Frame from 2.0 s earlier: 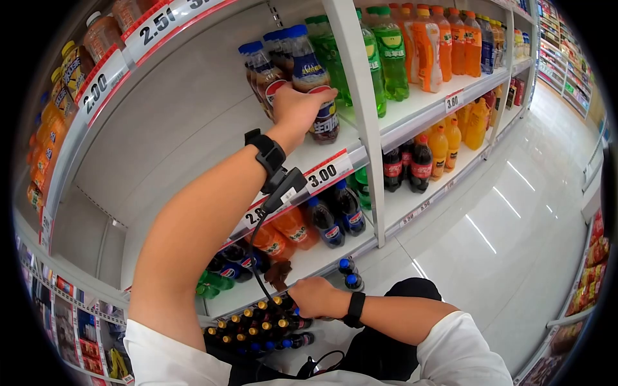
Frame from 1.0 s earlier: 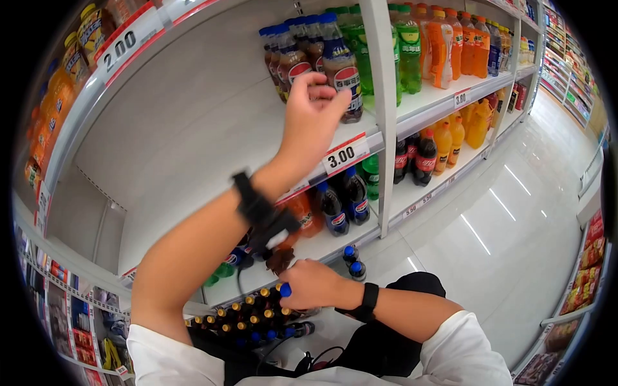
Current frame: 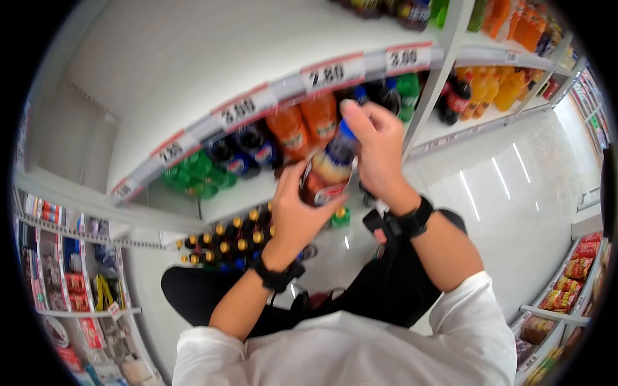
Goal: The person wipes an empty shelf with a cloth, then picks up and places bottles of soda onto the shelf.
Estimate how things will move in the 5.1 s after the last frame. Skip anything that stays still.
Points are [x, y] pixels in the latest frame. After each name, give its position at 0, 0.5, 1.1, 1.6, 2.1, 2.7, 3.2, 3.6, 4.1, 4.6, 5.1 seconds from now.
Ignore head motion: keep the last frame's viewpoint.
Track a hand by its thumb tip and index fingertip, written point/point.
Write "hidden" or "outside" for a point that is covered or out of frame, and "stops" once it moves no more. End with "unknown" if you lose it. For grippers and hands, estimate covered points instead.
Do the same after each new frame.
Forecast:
Pepsi bottle with black and yellow label: [327, 171] outside outside outside outside hidden hidden hidden outside stops
left hand: [338, 195]/[306, 160] outside outside outside outside [235, 211]/[238, 207] [201, 223]/[204, 218] [190, 233]/[192, 228] [201, 230]/[203, 228] [217, 226]/[218, 223] [219, 227]/[218, 225]
right hand: [352, 104]/[356, 128] [397, 92]/[378, 109] [394, 78]/[372, 103] [385, 79]/[366, 105] [369, 84]/[355, 112] [340, 123]/[344, 144] [359, 178]/[364, 167] [369, 181]/[376, 160] [365, 182]/[370, 157] [371, 182]/[372, 161] [363, 180]/[370, 165]

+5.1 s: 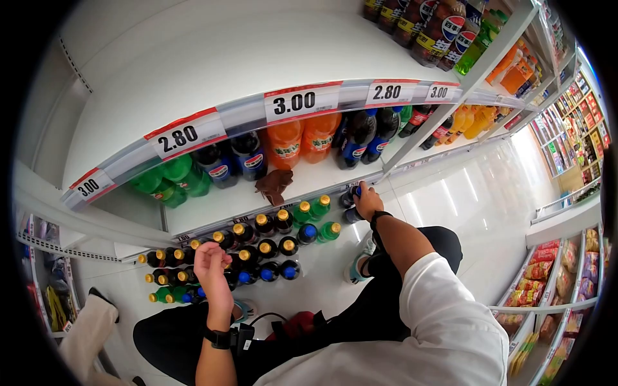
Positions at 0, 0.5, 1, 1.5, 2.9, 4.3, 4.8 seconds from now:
Pepsi bottle with blue label: [350, 197] [349, 199] [368, 213] [307, 295] [257, 283] [254, 277] [254, 276]
Pepsi bottle with blue label: [352, 214] [356, 218] [385, 230] hidden [302, 265] [295, 253] [294, 249]
left hand: [217, 246]/[216, 243] [220, 242]/[218, 238] [262, 248]/[258, 241] [315, 318]/[311, 265] [229, 287]/[272, 276] [227, 272]/[267, 268] [233, 276]/[266, 266]
right hand: [354, 197]/[361, 182] [357, 198]/[363, 188] [383, 213]/[383, 196] [326, 319]/[303, 289] [307, 205]/[271, 219] [279, 238]/[275, 230] [276, 248]/[273, 237]

